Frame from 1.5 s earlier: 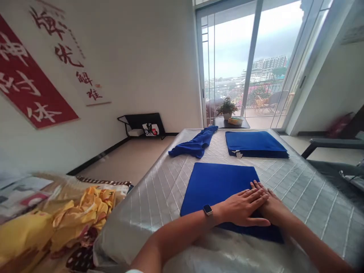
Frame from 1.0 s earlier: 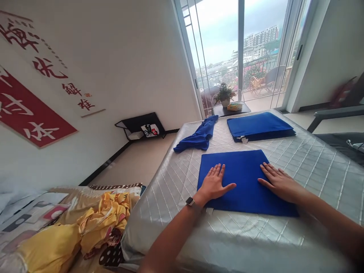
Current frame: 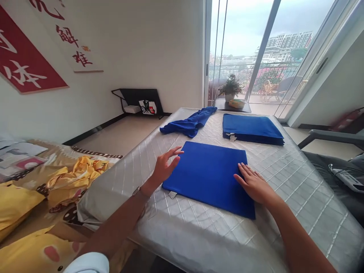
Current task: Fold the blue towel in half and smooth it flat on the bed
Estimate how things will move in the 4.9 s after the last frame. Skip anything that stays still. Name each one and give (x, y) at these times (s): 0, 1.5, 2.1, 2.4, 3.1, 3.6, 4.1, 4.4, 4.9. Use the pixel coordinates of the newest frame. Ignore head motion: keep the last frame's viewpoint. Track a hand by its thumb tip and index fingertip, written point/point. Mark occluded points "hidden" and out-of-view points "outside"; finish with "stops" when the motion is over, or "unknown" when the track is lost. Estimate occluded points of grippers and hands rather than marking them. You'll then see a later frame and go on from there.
left hand: (180, 156)/(182, 148) (232, 157)/(228, 150) (198, 149)/(193, 144) (198, 149)/(193, 143) (196, 151)/(192, 143) (234, 159)/(231, 151) (234, 162)/(232, 153) (232, 160)/(229, 152) (223, 156)/(220, 149)
right hand: (235, 175)/(237, 165) (234, 158)/(237, 152) (235, 159)/(239, 152) (234, 158)/(238, 152) stops

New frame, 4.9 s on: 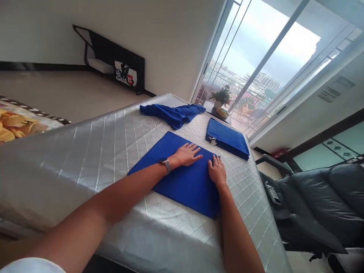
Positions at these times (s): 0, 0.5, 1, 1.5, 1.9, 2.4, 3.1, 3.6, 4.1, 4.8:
left hand: (202, 156)/(201, 148) (171, 142)/(168, 133) (211, 165)/(208, 156) (203, 164)/(200, 153) (174, 145)/(170, 137) (172, 141)/(164, 132) (202, 166)/(199, 155) (173, 150)/(168, 140) (178, 153)/(177, 143) (211, 177)/(211, 165)
right hand: (210, 160)/(214, 155) (209, 160)/(213, 155) (209, 162)/(213, 156) (209, 161)/(214, 156) (211, 161)/(213, 155) (207, 164)/(213, 159) (208, 165)/(213, 159) (209, 165)/(214, 160) (206, 174)/(212, 167) (208, 176)/(211, 167)

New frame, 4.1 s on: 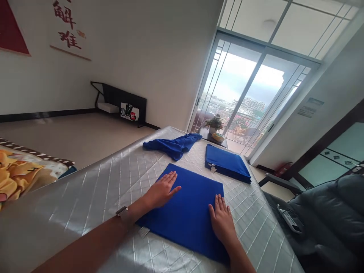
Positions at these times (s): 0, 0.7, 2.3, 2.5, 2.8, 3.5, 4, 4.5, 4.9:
left hand: (180, 188)/(179, 176) (216, 210)/(215, 196) (210, 240)/(216, 217) (182, 223)/(188, 203) (159, 216)/(163, 196) (160, 221)/(165, 197) (212, 218)/(212, 198) (205, 202)/(202, 188) unknown

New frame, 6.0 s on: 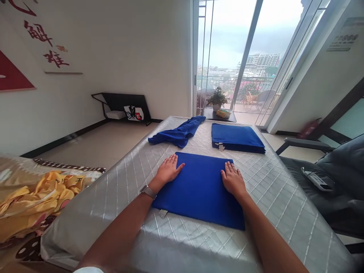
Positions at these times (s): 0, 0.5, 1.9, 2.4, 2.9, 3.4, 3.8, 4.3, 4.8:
left hand: (184, 165)/(177, 157) (234, 172)/(232, 164) (191, 160)/(185, 153) (190, 160)/(185, 153) (195, 161)/(189, 153) (235, 169)/(234, 162) (213, 163)/(208, 157) (192, 158)/(186, 152) (190, 156)/(184, 151)

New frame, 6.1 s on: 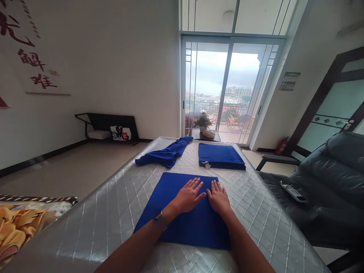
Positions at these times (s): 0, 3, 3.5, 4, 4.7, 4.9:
left hand: (204, 194)/(203, 182) (184, 184)/(178, 176) stops

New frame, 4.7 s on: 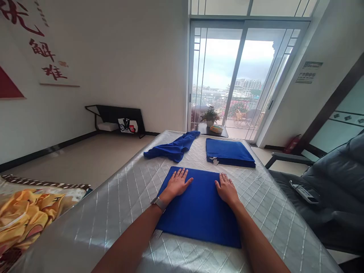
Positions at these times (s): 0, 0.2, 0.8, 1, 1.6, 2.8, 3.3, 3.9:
left hand: (192, 178)/(187, 170) (192, 178)/(187, 170) (228, 185)/(228, 177) (223, 183)/(224, 176) (183, 171)/(178, 165) (184, 171)/(177, 165) (199, 179)/(194, 170) (197, 180)/(191, 171)
right hand: (216, 181)/(220, 174) (217, 181)/(222, 174) (217, 185)/(218, 175) (219, 184)/(220, 175) (218, 181)/(221, 174) (217, 189)/(221, 180) (216, 189)/(221, 180) unknown

